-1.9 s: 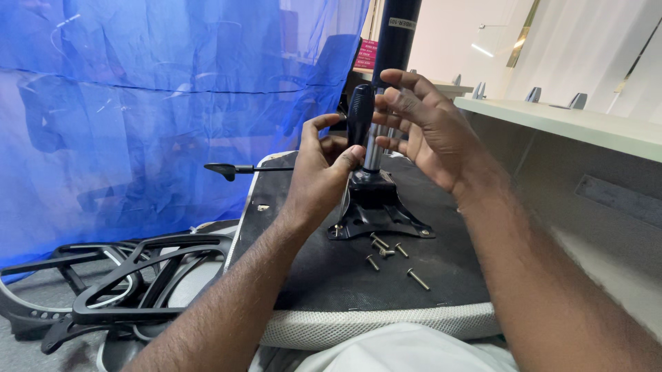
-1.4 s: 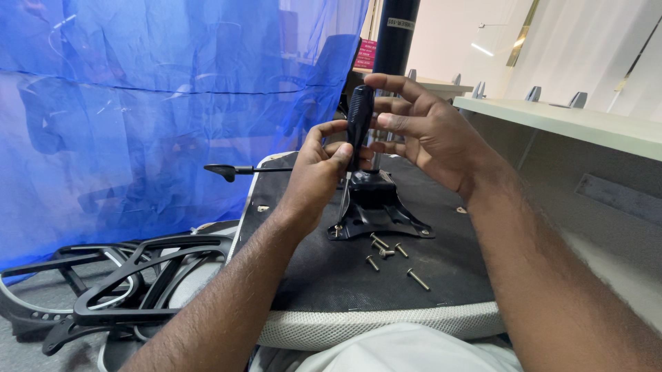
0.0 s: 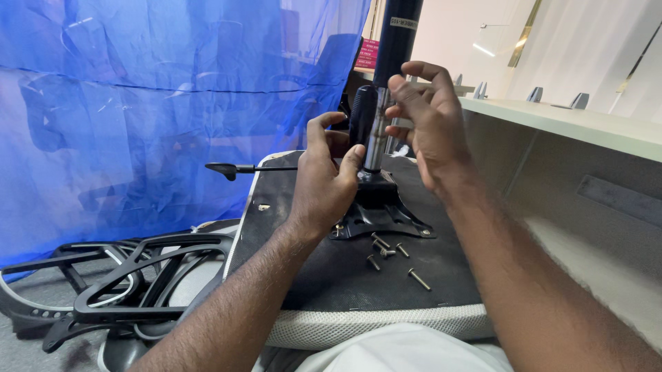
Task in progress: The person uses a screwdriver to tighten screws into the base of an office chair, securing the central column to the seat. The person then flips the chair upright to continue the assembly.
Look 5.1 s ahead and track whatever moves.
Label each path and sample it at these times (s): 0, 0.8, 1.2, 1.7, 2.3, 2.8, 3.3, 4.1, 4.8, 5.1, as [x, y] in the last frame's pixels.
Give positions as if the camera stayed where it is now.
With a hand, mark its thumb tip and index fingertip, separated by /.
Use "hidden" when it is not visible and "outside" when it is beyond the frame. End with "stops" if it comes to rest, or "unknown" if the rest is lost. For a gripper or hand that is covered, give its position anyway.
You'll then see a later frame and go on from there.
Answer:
left hand: [357, 147]/[340, 118] [348, 143]/[349, 127] [342, 137]/[342, 123] [367, 159]/[345, 111] [353, 151]/[339, 119] [353, 152]/[359, 129] [331, 135]/[314, 111] [367, 153]/[341, 116] [349, 144]/[358, 132] [347, 144]/[355, 134]
right hand: [394, 83]/[402, 72] [380, 117]/[373, 84] [359, 119]/[371, 84] [351, 118]/[375, 82] [371, 108]/[379, 98] [390, 115]/[378, 83] [367, 118]/[376, 91] [371, 102]/[377, 90] [381, 123]/[373, 84] [371, 123]/[365, 88]

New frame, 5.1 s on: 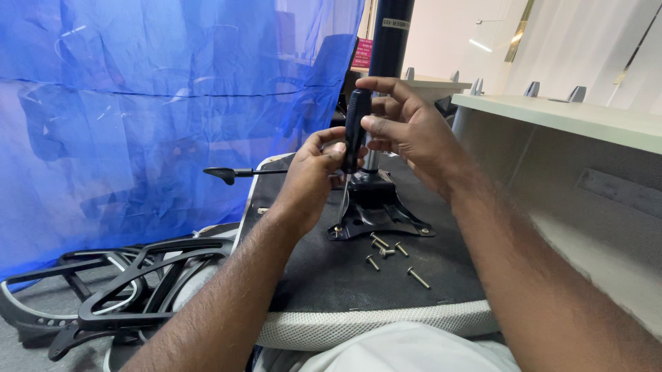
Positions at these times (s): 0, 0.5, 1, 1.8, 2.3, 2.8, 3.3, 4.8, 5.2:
left hand: [342, 143]/[349, 133] [318, 127]/[313, 119] [367, 157]/[338, 112] [342, 144]/[353, 133] [342, 136]/[338, 123] [361, 148]/[330, 109] [355, 148]/[336, 117] [343, 145]/[325, 109] [358, 153]/[335, 115]
right hand: [364, 121]/[358, 87] [345, 120]/[361, 88] [344, 118]/[372, 86] [369, 123]/[359, 85] [356, 122]/[354, 87] [334, 118]/[357, 87] [359, 108]/[374, 80] [342, 119]/[366, 84] [337, 121]/[363, 86]

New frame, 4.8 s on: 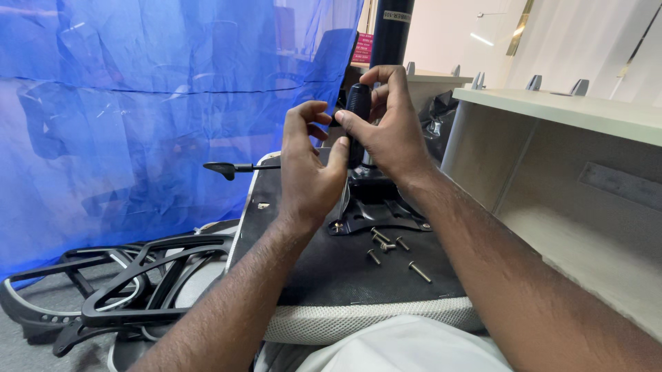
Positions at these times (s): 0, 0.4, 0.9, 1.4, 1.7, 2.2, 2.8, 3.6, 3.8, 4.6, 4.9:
black-handled screwdriver: [355, 145] [350, 144] [348, 135] [346, 136] [351, 136] [348, 141] [348, 137] [344, 136] [354, 137] stops
left hand: [343, 142]/[324, 106] [359, 149]/[335, 112] [345, 144]/[341, 119] [335, 143]/[343, 129] [341, 143]/[352, 130] [335, 139]/[332, 124] [359, 148]/[335, 122] [336, 139]/[349, 136] [343, 142]/[358, 140] [358, 157]/[336, 121] [361, 153]/[337, 124]
right hand: [342, 116]/[365, 80] [336, 118]/[362, 82] [383, 90]/[388, 75] [388, 97]/[385, 71] [364, 115]/[350, 81] [336, 120]/[347, 86] [339, 111]/[359, 85] [385, 93]/[384, 74] [367, 116]/[358, 80] [332, 118]/[358, 88] [341, 109]/[361, 87]

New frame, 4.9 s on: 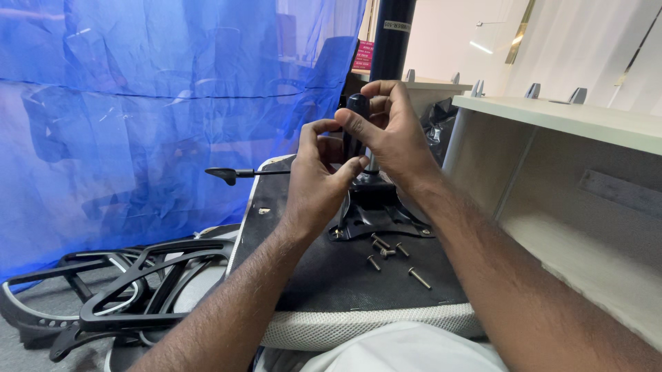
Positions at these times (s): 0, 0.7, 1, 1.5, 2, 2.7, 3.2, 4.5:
left hand: [362, 157]/[339, 128] [344, 147]/[360, 156] [341, 146]/[361, 156] [347, 148]/[334, 130] [357, 157]/[335, 126] [343, 152]/[345, 142] [346, 149]/[363, 151] [361, 159]/[340, 125]
right hand: [343, 114]/[363, 92] [371, 117]/[367, 90] [367, 125]/[360, 90] [350, 126]/[363, 90] [332, 125]/[351, 94] [405, 92]/[403, 83] [373, 119]/[365, 93] [340, 124]/[355, 120]

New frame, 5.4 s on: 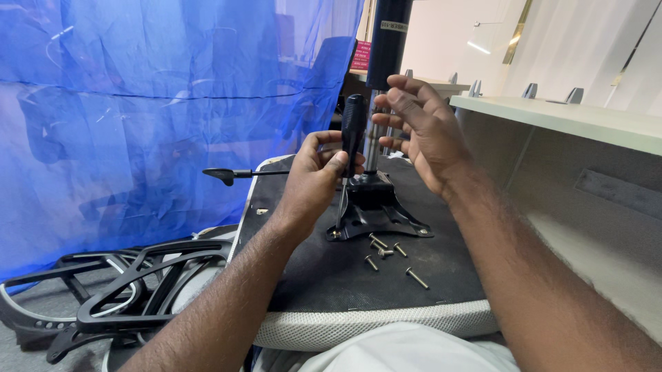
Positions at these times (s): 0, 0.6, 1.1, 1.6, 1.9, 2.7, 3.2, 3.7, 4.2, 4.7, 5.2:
left hand: [342, 152]/[345, 137] [344, 148]/[340, 133] [363, 158]/[340, 128] [358, 159]/[342, 134] [347, 152]/[345, 135] [342, 153]/[345, 141] [355, 157]/[327, 120] [359, 162]/[330, 125] [345, 155]/[334, 134] [342, 154]/[344, 141] [345, 152]/[331, 130]
right hand: [393, 93]/[388, 83] [356, 124]/[363, 95] [343, 125]/[370, 97] [370, 99]/[384, 86] [392, 98]/[397, 81] [363, 122]/[359, 95] [339, 123]/[359, 94] [347, 122]/[366, 96] [384, 100]/[387, 82] [374, 109]/[374, 82] [340, 125]/[343, 91]

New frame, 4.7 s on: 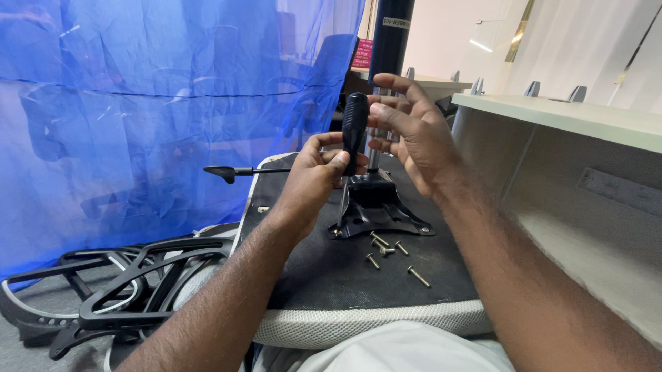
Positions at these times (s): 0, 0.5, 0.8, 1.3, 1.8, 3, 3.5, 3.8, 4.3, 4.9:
left hand: [344, 152]/[346, 139] [346, 151]/[332, 128] [356, 157]/[337, 123] [361, 160]/[339, 126] [348, 154]/[338, 131] [334, 146]/[332, 136] [363, 162]/[342, 132] [362, 160]/[342, 132] [350, 153]/[338, 134] [337, 151]/[345, 143]
right hand: [376, 107]/[376, 80] [341, 123]/[345, 89] [334, 125]/[349, 96] [338, 120]/[356, 97] [397, 90]/[390, 94] [352, 124]/[355, 95] [337, 124]/[361, 94] [339, 124]/[364, 96] [393, 93]/[383, 101] [375, 107]/[369, 95]

